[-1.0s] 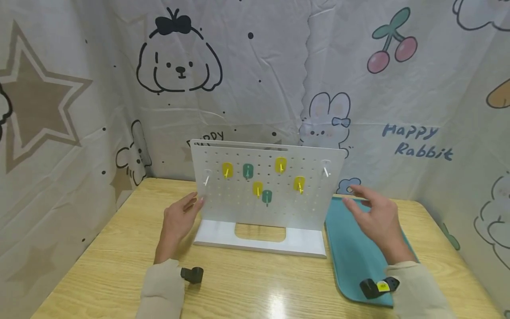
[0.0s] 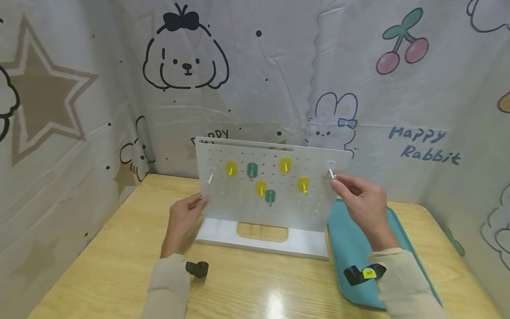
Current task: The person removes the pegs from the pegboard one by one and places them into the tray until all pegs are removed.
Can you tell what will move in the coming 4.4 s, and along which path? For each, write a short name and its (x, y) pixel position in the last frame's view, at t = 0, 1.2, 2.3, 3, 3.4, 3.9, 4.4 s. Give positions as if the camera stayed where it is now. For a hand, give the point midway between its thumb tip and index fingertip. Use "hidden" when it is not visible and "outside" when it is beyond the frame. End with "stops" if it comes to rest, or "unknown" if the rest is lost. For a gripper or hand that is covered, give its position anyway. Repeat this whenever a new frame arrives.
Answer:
white peg hook: (331, 169) (333, 166) (362, 195) (351, 209) (350, 215) (347, 219) (347, 219)
right hand: (331, 178) (333, 174) (361, 199) (349, 211) (349, 216) (353, 209) (358, 203)

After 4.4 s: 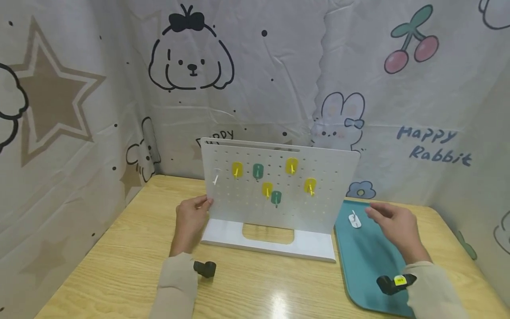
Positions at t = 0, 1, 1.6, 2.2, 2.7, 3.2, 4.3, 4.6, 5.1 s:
yellow peg hook: (310, 185) (310, 185) (310, 185) (309, 185) (310, 184) (315, 179) (362, 195) (366, 200) (368, 207)
right hand: (365, 204) (338, 191) (318, 194) (307, 195) (309, 193) (313, 190) (359, 203) (363, 204) (365, 210)

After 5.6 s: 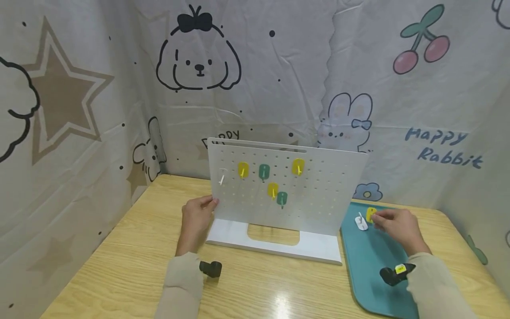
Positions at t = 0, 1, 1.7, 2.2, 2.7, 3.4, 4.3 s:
yellow peg hook: (298, 167) (298, 167) (298, 167) (298, 167) (298, 167) (298, 167) (333, 174)
right hand: (370, 216) (371, 210) (347, 199) (331, 194) (310, 181) (296, 175) (331, 183)

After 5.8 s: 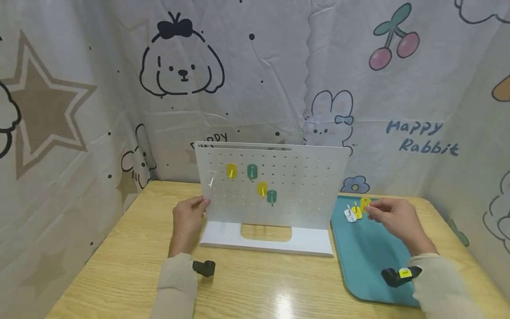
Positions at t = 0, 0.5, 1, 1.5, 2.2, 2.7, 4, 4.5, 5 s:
yellow peg hook: (365, 205) (358, 215) (354, 221) stops
green peg hook: (272, 196) (272, 196) (272, 196) (272, 196) (272, 196) (272, 196) (273, 193) (299, 193) (332, 198)
right hand: (362, 206) (357, 213) (355, 208) (355, 198) (309, 200) (284, 202) (272, 203) (299, 203) (331, 208)

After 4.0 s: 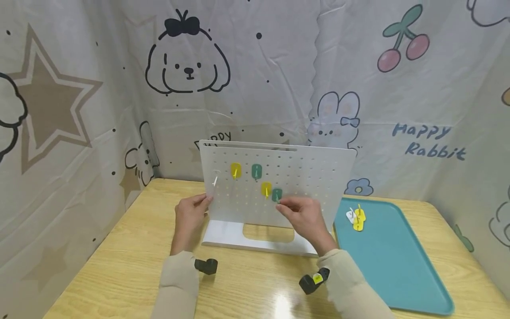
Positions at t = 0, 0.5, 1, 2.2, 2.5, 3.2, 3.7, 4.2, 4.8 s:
green peg hook: (277, 194) (304, 195) (337, 201) (346, 216) stops
right hand: (276, 204) (303, 205) (336, 210) (344, 218) (344, 216) (337, 208) (317, 205) (292, 201) (267, 198)

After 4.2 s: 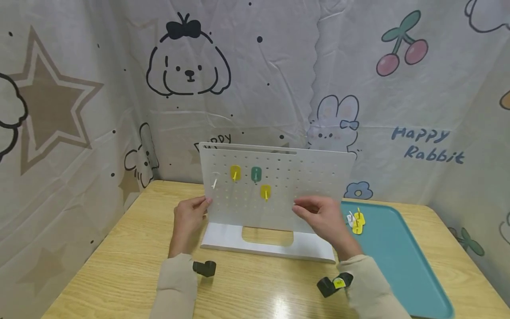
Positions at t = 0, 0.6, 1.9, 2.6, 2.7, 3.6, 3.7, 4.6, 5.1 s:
yellow peg hook: (265, 191) (265, 191) (267, 190) (304, 198) (310, 199) (361, 207) (364, 209) (365, 220) (365, 223)
right hand: (292, 204) (267, 200) (264, 201) (303, 208) (309, 209) (358, 212) (361, 213) (365, 220) (365, 212)

